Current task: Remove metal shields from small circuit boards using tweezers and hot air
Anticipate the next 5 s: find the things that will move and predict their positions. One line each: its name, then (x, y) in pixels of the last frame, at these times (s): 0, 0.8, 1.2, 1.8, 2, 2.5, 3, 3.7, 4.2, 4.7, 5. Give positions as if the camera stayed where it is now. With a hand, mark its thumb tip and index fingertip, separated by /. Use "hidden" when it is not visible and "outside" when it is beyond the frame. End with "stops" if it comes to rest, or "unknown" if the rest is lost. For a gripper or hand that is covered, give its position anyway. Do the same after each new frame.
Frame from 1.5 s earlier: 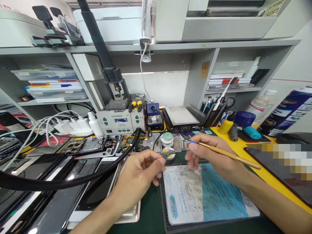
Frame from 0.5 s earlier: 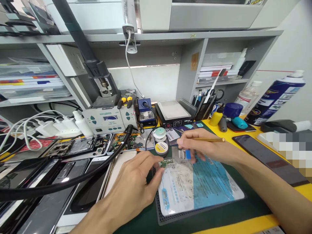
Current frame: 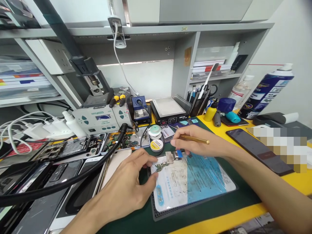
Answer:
small green circuit board with metal shield and blue tab: (168, 160) (167, 157) (168, 151) (166, 149) (164, 149) (158, 144) (157, 144) (161, 158) stops
gold-handled precision knife: (192, 138) (194, 143) (195, 133) (194, 133) (193, 135) (193, 132) (193, 137) (192, 141) stops
left hand: (157, 172)/(159, 165) (158, 170)/(159, 169) (152, 154)/(153, 162) (152, 150)/(153, 166) (148, 147)/(152, 157) (150, 149)/(148, 144) (148, 149)/(146, 147) (154, 160)/(153, 158) (155, 161)/(152, 157) (154, 160)/(152, 156) (155, 158)/(152, 157)
right hand: (172, 144)/(176, 148) (173, 152)/(176, 149) (170, 140)/(175, 142) (170, 136)/(173, 144) (169, 142)/(169, 141) (171, 141)/(167, 131) (167, 141)/(169, 149) (167, 153)/(174, 159) (166, 155)/(173, 161) (165, 153)/(173, 161) (165, 152)/(172, 159)

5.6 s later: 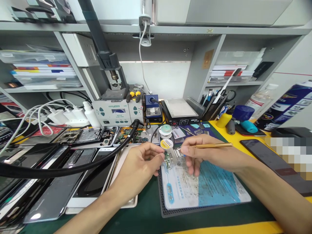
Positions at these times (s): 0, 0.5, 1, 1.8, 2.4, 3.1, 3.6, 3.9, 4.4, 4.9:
small green circuit board with metal shield and blue tab: (173, 156) (173, 156) (173, 156) (172, 156) (173, 155) (173, 156) (174, 156) (175, 156) (188, 170) (184, 173)
gold-handled precision knife: (209, 146) (209, 146) (208, 146) (209, 146) (208, 145) (209, 145) (209, 143) (209, 143) (208, 148) (205, 152)
left hand: (168, 155)/(165, 155) (167, 155)/(165, 155) (169, 155)/(165, 155) (169, 154)/(165, 157) (171, 155)/(166, 157) (172, 156)/(167, 158) (172, 156)/(168, 157) (170, 158)/(169, 158) (167, 168)/(170, 174) (168, 168)/(172, 173)
right hand: (181, 154)/(188, 162) (180, 153)/(187, 161) (180, 153)/(187, 161) (181, 152)/(187, 161) (180, 150)/(186, 159) (179, 149)/(186, 160) (179, 148)/(184, 156) (180, 147)/(186, 154) (180, 158)/(192, 163) (182, 157)/(182, 160)

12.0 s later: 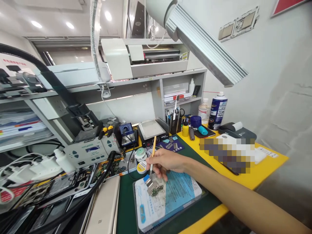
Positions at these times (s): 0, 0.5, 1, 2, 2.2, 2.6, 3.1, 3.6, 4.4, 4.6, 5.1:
small green circuit board with metal shield and blue tab: (153, 187) (153, 187) (153, 187) (153, 187) (153, 186) (148, 181) (140, 172) stops
gold-handled precision knife: (153, 154) (153, 153) (154, 152) (158, 156) (160, 166) (160, 155) (159, 154) (163, 170) (163, 171) (162, 170) (164, 161)
right hand: (144, 162)/(148, 171) (146, 162)/(148, 172) (146, 159)/(149, 167) (146, 162)/(142, 165) (146, 176)/(144, 175) (144, 170)/(147, 165) (143, 169)/(143, 160) (146, 173)/(143, 167) (145, 172)/(138, 168) (144, 173)/(138, 167) (142, 178)/(148, 174)

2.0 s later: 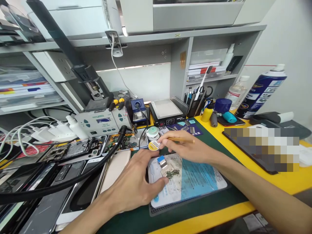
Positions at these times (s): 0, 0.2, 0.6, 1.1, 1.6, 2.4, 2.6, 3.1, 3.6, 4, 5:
small green circuit board with metal shield and blue tab: (168, 169) (167, 169) (162, 163) (154, 152) (153, 153) (153, 152) (153, 152) (154, 152) stops
gold-handled precision knife: (177, 139) (180, 150) (182, 138) (183, 137) (186, 156) (189, 159) (188, 157) (189, 146) (186, 143) (186, 142) (183, 142)
left hand: (164, 177)/(161, 155) (164, 177)/(162, 157) (162, 172)/(159, 158) (150, 157)/(152, 165) (140, 155)/(146, 152) (137, 158)/(143, 152) (136, 157)/(143, 152) (144, 155)/(146, 161) (147, 156)/(148, 163) stops
right hand: (162, 143)/(157, 146) (163, 158)/(159, 157) (161, 151)/(164, 147) (162, 151)/(160, 140) (163, 155)/(160, 149) (163, 154)/(156, 149) (162, 156)/(155, 148) (160, 161)/(165, 157) stops

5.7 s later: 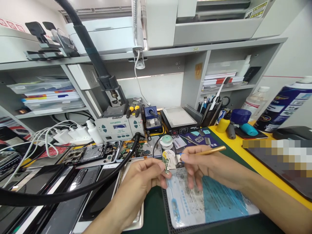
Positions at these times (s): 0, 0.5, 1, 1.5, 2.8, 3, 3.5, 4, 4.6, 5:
small green circuit board with metal shield and blue tab: (172, 162) (172, 166) (173, 168) (173, 168) (172, 165) (172, 165) (172, 167) (173, 167) (172, 166) (170, 165)
gold-handled precision knife: (205, 152) (204, 155) (207, 155) (209, 155) (209, 155) (210, 155) (210, 156) (209, 156) (208, 156) (206, 156)
left hand: (166, 163)/(166, 171) (163, 166)/(165, 172) (165, 169)/(166, 173) (166, 172)/(166, 178) (166, 168)/(166, 176) (165, 166)/(165, 175) stops
right hand: (181, 157)/(190, 168) (180, 154)/(189, 179) (182, 163)/(190, 178) (182, 167)/(192, 175) (178, 162)/(187, 172) (179, 161)/(187, 172) (179, 164)/(189, 173) (179, 168)/(187, 173) (178, 166)/(188, 174) (179, 160)/(184, 171)

